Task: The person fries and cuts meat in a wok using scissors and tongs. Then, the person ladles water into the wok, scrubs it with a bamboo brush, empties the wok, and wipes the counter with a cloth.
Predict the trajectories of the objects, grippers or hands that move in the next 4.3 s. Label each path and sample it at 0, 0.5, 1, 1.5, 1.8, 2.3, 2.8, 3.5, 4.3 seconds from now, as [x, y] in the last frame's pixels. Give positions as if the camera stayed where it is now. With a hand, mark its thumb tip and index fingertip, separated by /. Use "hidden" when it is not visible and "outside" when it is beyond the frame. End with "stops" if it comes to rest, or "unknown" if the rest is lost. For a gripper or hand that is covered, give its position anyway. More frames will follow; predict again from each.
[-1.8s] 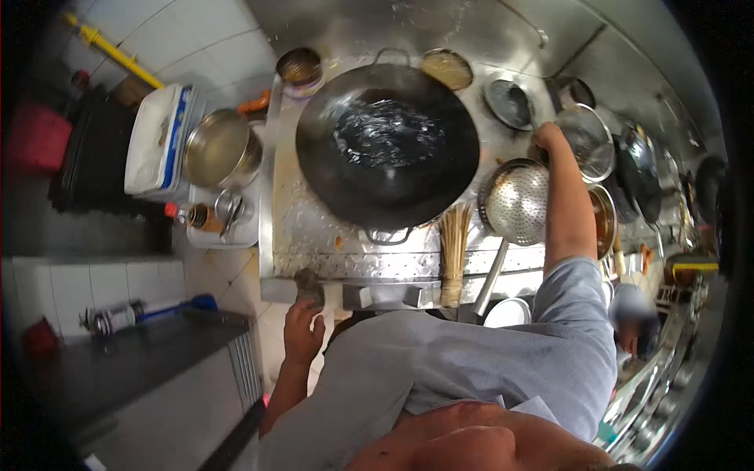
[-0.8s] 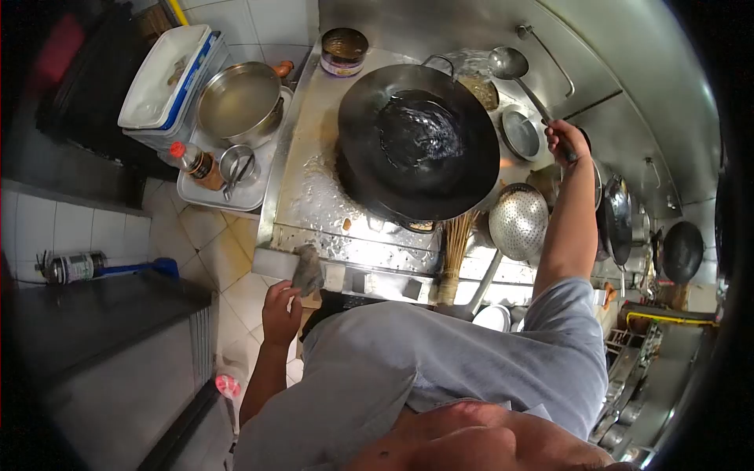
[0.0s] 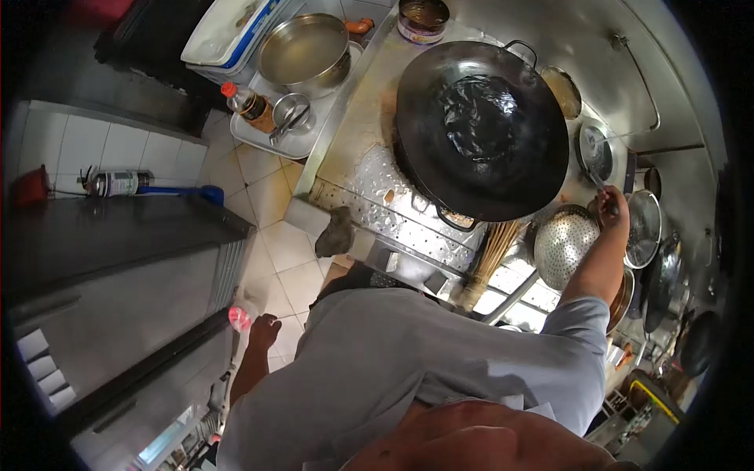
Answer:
long metal ladle: [597, 179] [616, 170] [582, 83] [601, 164] [606, 182] [612, 195] [614, 191] [616, 193] [551, 61]
left hand: [279, 325]/[274, 319] [288, 301]/[285, 296] [282, 303]/[280, 300] [283, 298]/[281, 294] [286, 305]/[284, 305] [290, 311]/[288, 310] [291, 302]/[289, 298] [289, 298]/[286, 295] [273, 313]/[271, 311]
right hand: [610, 184]/[608, 189] [637, 203]/[627, 203] [599, 126]/[596, 131] [579, 219]/[592, 213] [596, 204]/[595, 212] [627, 215]/[622, 220] [610, 220]/[613, 223] [631, 219]/[621, 217] [557, 96]/[560, 103]

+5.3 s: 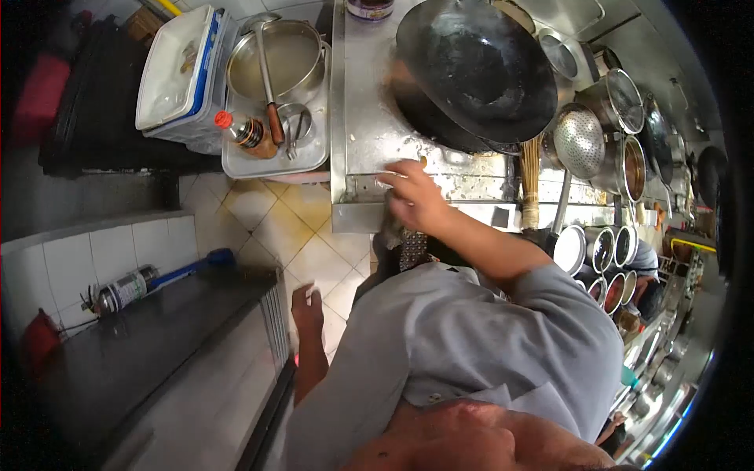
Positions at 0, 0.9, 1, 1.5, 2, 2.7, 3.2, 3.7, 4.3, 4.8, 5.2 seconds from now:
bamboo wok brush: [530, 183] [526, 91] [501, 101] [512, 109] [511, 87] [502, 106] [475, 102] [479, 99] [496, 109] [477, 106] [471, 57]
large black wok: [476, 68] [476, 68] [462, 66] [459, 69] [460, 69] [473, 66] [485, 68] [487, 67] [489, 65] stops
left hand: [316, 292]/[312, 285] [504, 153]/[505, 150] [497, 152]/[499, 150] [507, 153]/[509, 147] [509, 159]/[507, 156] [516, 155]/[513, 154] [521, 154]/[515, 152] [518, 154]/[514, 150] [517, 153]/[516, 147] [516, 153]/[515, 151] [514, 155]/[515, 144]
right hand: [396, 196]/[379, 175] [557, 124]/[559, 96] [541, 122]/[526, 103] [536, 126]/[530, 117] [538, 105]/[537, 99] [535, 128]/[522, 120] [524, 136]/[510, 123] [531, 125]/[505, 100] [549, 133]/[518, 112] [531, 130]/[507, 108] [510, 82]/[503, 73]

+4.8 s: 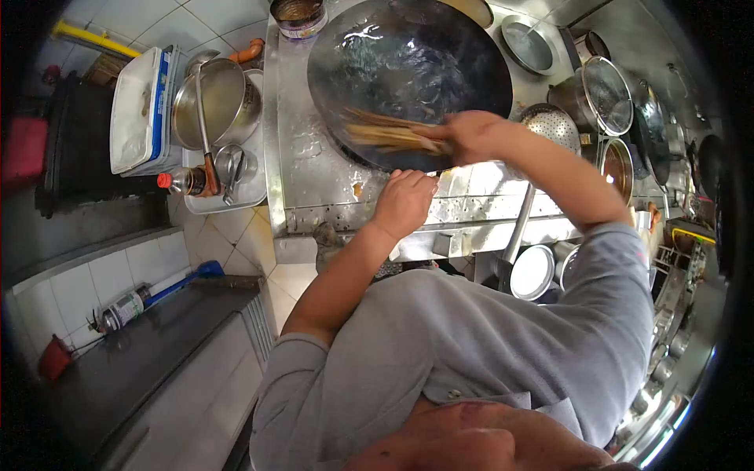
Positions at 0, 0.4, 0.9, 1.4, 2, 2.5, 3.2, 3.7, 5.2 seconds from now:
bamboo wok brush: [398, 133] [396, 72] [459, 138] [435, 129] [469, 105] [472, 224] [505, 89] [500, 92] [480, 196]
large black wok: [410, 85] [414, 86] [417, 88] [418, 81] [422, 87] [412, 99] [440, 158] [492, 143] [413, 100]
left hand: [433, 191]/[435, 187] [432, 193]/[433, 179] [440, 193]/[430, 194] [444, 189]/[435, 188] [445, 192]/[437, 192] [416, 184]/[408, 184] [413, 244]/[402, 245] [478, 232]/[457, 234] [391, 255]/[386, 252]
right hand: [462, 155]/[432, 131] [442, 97]/[434, 85] [514, 151]/[496, 135] [479, 141]/[476, 136] [512, 151]/[496, 120] [460, 268]/[483, 245] [528, 160]/[546, 119] [525, 150]/[528, 116] [453, 254]/[445, 257]

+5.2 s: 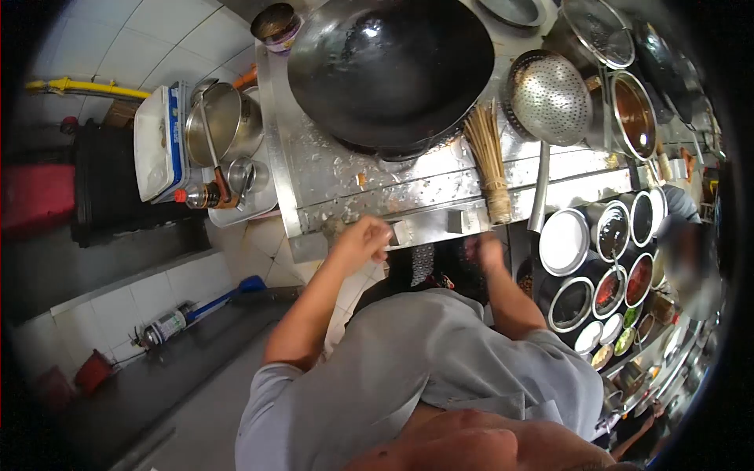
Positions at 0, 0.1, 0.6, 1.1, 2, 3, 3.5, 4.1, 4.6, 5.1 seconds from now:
bamboo wok brush: [488, 162] [488, 162] [488, 162] [488, 162] [488, 162] [385, 187] [332, 214] [370, 183] [484, 154] [494, 162]
gray cloth: [335, 230] [335, 230] [335, 230] [335, 230] [337, 238] [298, 240] [299, 240] [308, 236] [308, 240] [383, 175]
left hand: [388, 234]/[385, 233] [364, 261]/[361, 259] [320, 298]/[316, 299] [325, 269]/[318, 264] [348, 250]/[328, 244] [309, 254]/[286, 244] [310, 252]/[286, 245] [315, 251]/[294, 239] [289, 229]/[281, 228] [353, 157]/[373, 159]
right hand: [476, 234]/[468, 238] [498, 211]/[492, 209] [513, 214]/[510, 215] [514, 212]/[509, 210] [461, 279]/[463, 281] [411, 204]/[390, 189] [366, 215]/[349, 212] [417, 192]/[396, 184] [483, 200]/[501, 171] [464, 264]/[463, 256]

